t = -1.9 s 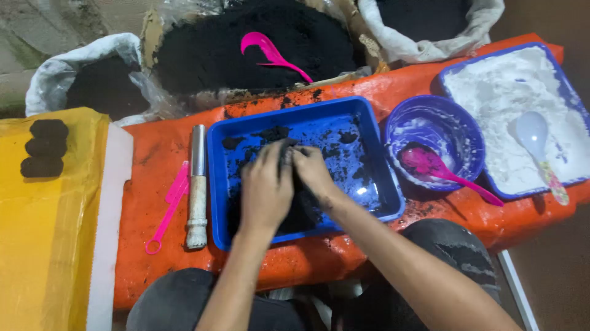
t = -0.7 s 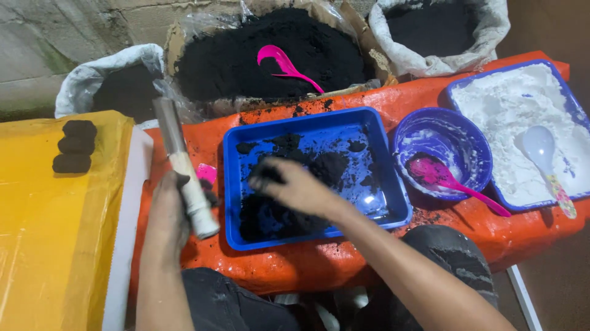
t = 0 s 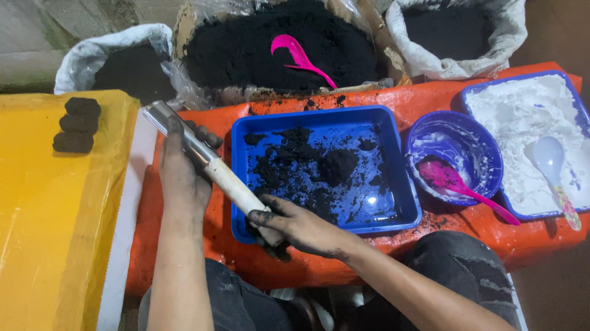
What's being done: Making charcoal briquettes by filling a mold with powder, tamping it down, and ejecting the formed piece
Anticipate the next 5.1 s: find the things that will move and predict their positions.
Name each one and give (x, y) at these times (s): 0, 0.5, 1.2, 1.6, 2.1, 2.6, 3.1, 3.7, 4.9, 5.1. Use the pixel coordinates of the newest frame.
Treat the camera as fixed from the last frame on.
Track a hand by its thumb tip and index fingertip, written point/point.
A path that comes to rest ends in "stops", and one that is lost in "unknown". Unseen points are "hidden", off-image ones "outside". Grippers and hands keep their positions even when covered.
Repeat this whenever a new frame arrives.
metal tube mold: (181, 134) (150, 138) (168, 147) (210, 146) (283, 152) (282, 155) (294, 162) (298, 170) (283, 171) (289, 168)
wooden tamping rod: (244, 200) (254, 224) (223, 216) (206, 212) stops
left hand: (173, 118)/(190, 126) (170, 133)/(177, 132) (149, 126)/(166, 129) (211, 119)/(167, 123) (301, 166)/(274, 140) (296, 174)/(290, 144) (313, 168)/(306, 152) (318, 175)/(309, 160) (264, 141)/(278, 156) (276, 138)/(289, 157)
right hand: (250, 219)/(247, 211) (272, 258)/(281, 256) (219, 218)/(219, 187) (285, 216)/(282, 180) (318, 187)/(313, 161) (361, 174)/(351, 146) (347, 177)/(347, 156) (352, 177)/(352, 159) (313, 180)/(310, 151) (313, 183)/(303, 160)

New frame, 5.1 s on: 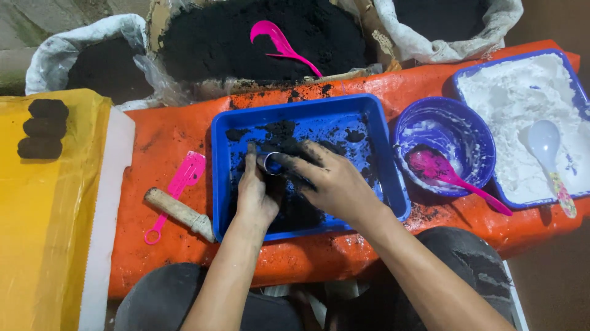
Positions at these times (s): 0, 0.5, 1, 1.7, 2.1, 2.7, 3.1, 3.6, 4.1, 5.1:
metal tube mold: (271, 165) (270, 168) (252, 160) (290, 166) (293, 153) (287, 168) stops
left hand: (254, 135)/(269, 154) (258, 141)/(250, 155) (240, 133)/(217, 164) (265, 147)/(276, 158) (294, 177)/(287, 138) (301, 177)/(294, 156) (300, 179)/(297, 158) stops
right hand: (295, 181)/(282, 158) (287, 184)/(286, 179) (283, 179)/(282, 165) (278, 180)/(280, 149) (299, 166)/(300, 140) (336, 165)/(334, 151) (335, 162)/(334, 154) (337, 154)/(338, 146) (344, 139)/(346, 130) (297, 179)/(296, 166)

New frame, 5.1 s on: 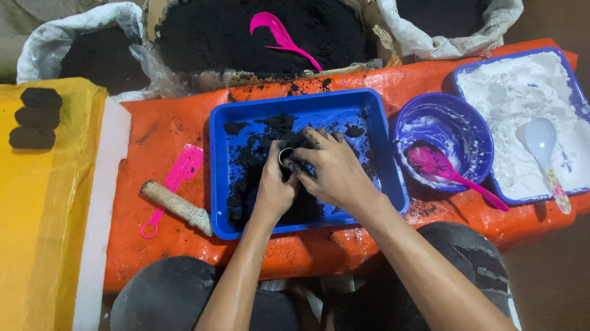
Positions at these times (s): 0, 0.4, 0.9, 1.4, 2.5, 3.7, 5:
right hand: (297, 171)/(295, 158) (349, 161)/(347, 142) (342, 156)/(345, 143) (340, 147)/(349, 141) (299, 168)/(296, 152) (346, 149)/(355, 144) (342, 127)/(344, 121)

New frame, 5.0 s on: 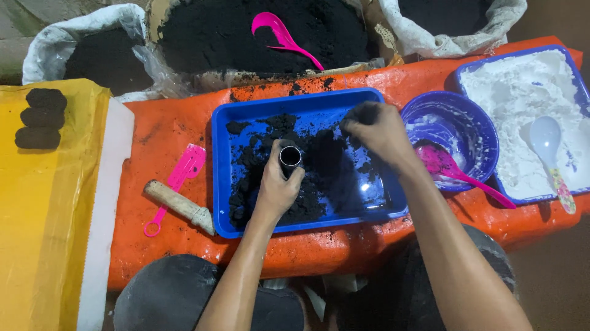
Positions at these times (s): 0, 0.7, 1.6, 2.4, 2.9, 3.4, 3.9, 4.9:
right hand: (343, 126)/(345, 120) (291, 158)/(293, 150) (309, 163)/(302, 143) (331, 172)/(325, 169) (302, 155)/(303, 143) (325, 211)/(310, 205) (313, 211)/(313, 211) (299, 168)/(302, 151)

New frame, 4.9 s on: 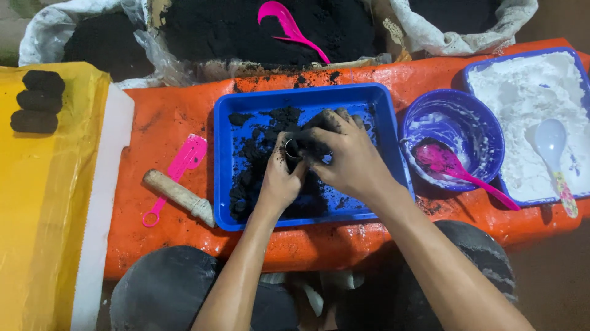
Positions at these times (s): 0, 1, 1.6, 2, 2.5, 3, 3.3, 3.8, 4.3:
metal tube mold: (293, 153) (295, 154) (290, 154) (292, 155) (294, 156) (293, 155) (292, 155) (291, 162) (292, 166)
wooden tamping rod: (180, 197) (180, 197) (180, 197) (180, 197) (145, 191) (328, 63) (332, 114) (304, 121) (296, 130)
left hand: (310, 160)/(309, 144) (307, 165)/(304, 142) (308, 160)/(310, 145) (304, 163)/(299, 135) (305, 166)/(300, 142) (304, 163)/(301, 154) (307, 166)/(307, 143) (304, 159)/(309, 139) (307, 161)/(306, 133)
right hand: (305, 162)/(309, 145) (319, 170)/(310, 161) (307, 177)/(314, 167) (280, 113)/(274, 130) (181, 224)/(172, 189) (373, 9)/outside (305, 102)/(319, 100) (273, 125)/(281, 113) (284, 113)/(282, 131)

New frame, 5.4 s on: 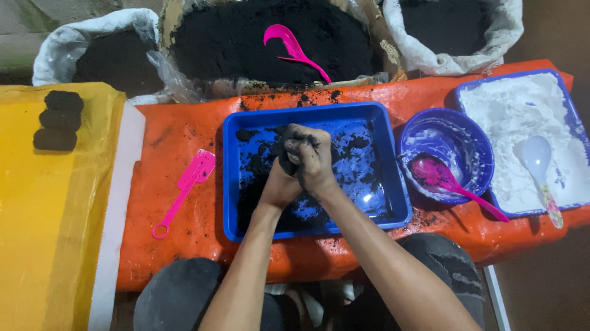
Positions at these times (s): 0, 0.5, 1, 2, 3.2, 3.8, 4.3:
metal tube mold: hidden hidden (292, 171) hidden (317, 171) (272, 174) (291, 194)
wooden tamping rod: (295, 154) (293, 150) (295, 149) (286, 156) (385, 178) (304, 231) (314, 254)
left hand: (309, 160)/(313, 143) (306, 163)/(309, 147) (314, 170)/(317, 154) (313, 173)/(312, 159) (298, 169)/(291, 160) (255, 156)/(252, 145) (274, 167)/(278, 165)
right hand: (286, 140)/(284, 156) (276, 142)/(277, 152) (280, 125)/(282, 147) (287, 132)/(285, 156) (422, 160)/(398, 168) (305, 233)/(301, 213) (305, 245)/(303, 243)

